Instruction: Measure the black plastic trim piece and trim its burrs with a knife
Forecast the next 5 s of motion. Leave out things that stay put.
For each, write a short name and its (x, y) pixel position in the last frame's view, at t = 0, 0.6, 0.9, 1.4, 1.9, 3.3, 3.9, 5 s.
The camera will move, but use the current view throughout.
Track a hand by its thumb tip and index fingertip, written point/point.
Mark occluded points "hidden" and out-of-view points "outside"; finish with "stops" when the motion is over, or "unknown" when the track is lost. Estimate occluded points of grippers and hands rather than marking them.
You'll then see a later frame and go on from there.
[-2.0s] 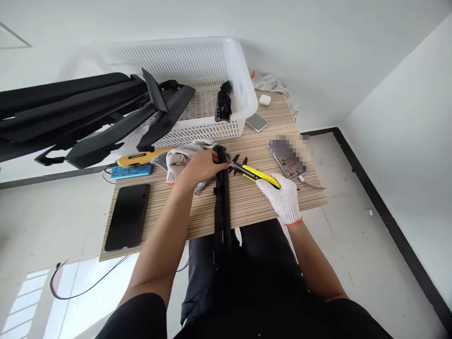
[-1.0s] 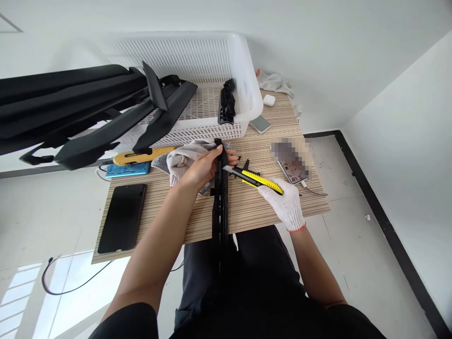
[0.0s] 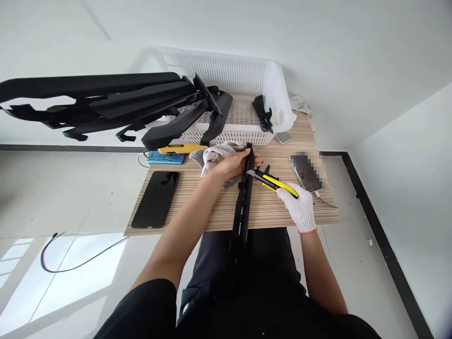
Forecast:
yellow and black utility knife: (273, 183) (282, 188) (279, 189) (272, 187) (273, 186) (269, 186) (271, 187) (274, 188)
long black plastic trim piece: (242, 205) (242, 220) stops
left hand: (250, 149)/(260, 156) (321, 190)/(316, 155) (313, 171)/(305, 147) (306, 161)/(290, 144) (304, 165)/(294, 144) (291, 155)/(292, 153) (301, 161)/(295, 153) unknown

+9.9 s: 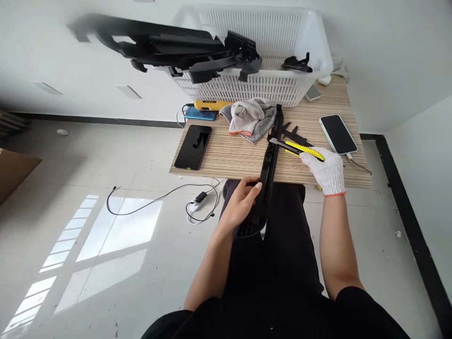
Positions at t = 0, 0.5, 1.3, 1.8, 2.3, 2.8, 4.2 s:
yellow and black utility knife: (297, 149) (296, 159) (299, 177) (300, 178) (301, 187) hidden (289, 202)
left hand: (259, 183)/(258, 182) (274, 187)/(264, 191) (260, 183)/(262, 192) (259, 182)/(261, 193) (262, 182)/(259, 197) (270, 198)/(271, 196) (288, 145)/(274, 151)
right hand: (301, 155)/(304, 152) (301, 165)/(303, 159) (302, 187)/(304, 177) stops

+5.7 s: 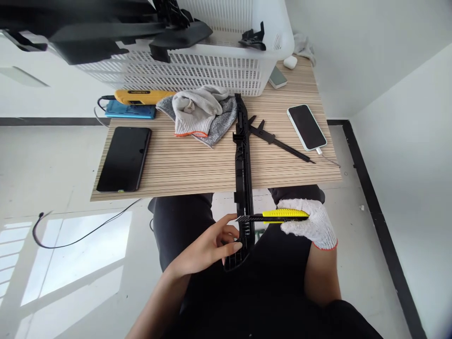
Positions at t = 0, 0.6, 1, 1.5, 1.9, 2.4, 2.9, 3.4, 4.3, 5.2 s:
yellow and black utility knife: (274, 217) (398, 205) (290, 232) (282, 216) (302, 172) (321, 169) (334, 170) (311, 210) (285, 203) (283, 188)
left hand: (241, 245)/(242, 219) (243, 262)/(253, 217) (251, 230)/(255, 222) (244, 211)/(247, 221) (244, 211)/(249, 210) (283, 121)/(274, 112) (284, 110)/(289, 100) (255, 204)/(247, 200) (237, 191)/(248, 203) (200, 163)/(209, 178)
right hand: (282, 230)/(279, 208) (342, 209)/(341, 197) (304, 235)/(294, 216) (288, 217)/(285, 199) (294, 188)/(300, 173) (307, 184)/(310, 178) (324, 184)/(323, 178) (314, 220)/(311, 202) (291, 205)/(288, 191) (288, 196)/(289, 188)

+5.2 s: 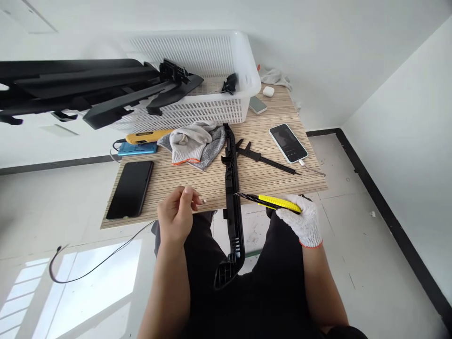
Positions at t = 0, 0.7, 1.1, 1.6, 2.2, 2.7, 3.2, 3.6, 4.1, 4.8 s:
yellow and black utility knife: (270, 202) (273, 204) (273, 206) (271, 205) (270, 203) (282, 204) (276, 253) (273, 248) (285, 201) (281, 207)
left hand: (189, 187)/(198, 199) (274, 141)/(290, 125) (272, 146)/(290, 133) (271, 146)/(292, 126) (279, 134)/(272, 113) (206, 224)/(210, 228) (242, 255)/(249, 249) (228, 230)/(237, 248) (287, 146)/(275, 129) (313, 169)/(309, 162)
right hand: (275, 209)/(276, 200) (278, 212)/(278, 201) (279, 213)/(279, 202) (278, 214)/(277, 202) (276, 211)/(277, 199) (285, 213)/(285, 202) (282, 263)/(277, 241) (277, 256)/(273, 235) (292, 207)/(287, 198) (290, 212)/(284, 204)

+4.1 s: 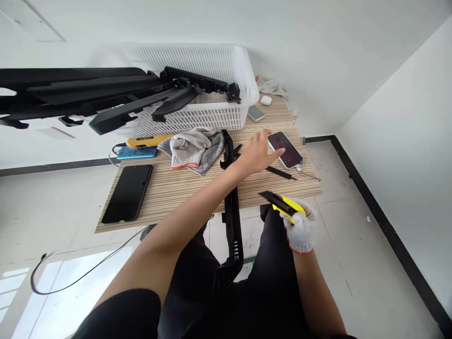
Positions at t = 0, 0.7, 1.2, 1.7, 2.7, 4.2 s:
yellow and black utility knife: (282, 204) (277, 210) (279, 213) (267, 216) (256, 212) (273, 259)
left hand: (284, 152)/(272, 135) (308, 174)/(305, 167) (286, 187)/(285, 182) (207, 184)/(211, 183) (213, 175)/(215, 172) (243, 263)/(238, 275)
right hand: (288, 211)/(284, 201) (286, 216)/(281, 207) (290, 217)/(285, 208) (273, 217)/(269, 210) (263, 218)/(261, 207) (280, 264)/(276, 245)

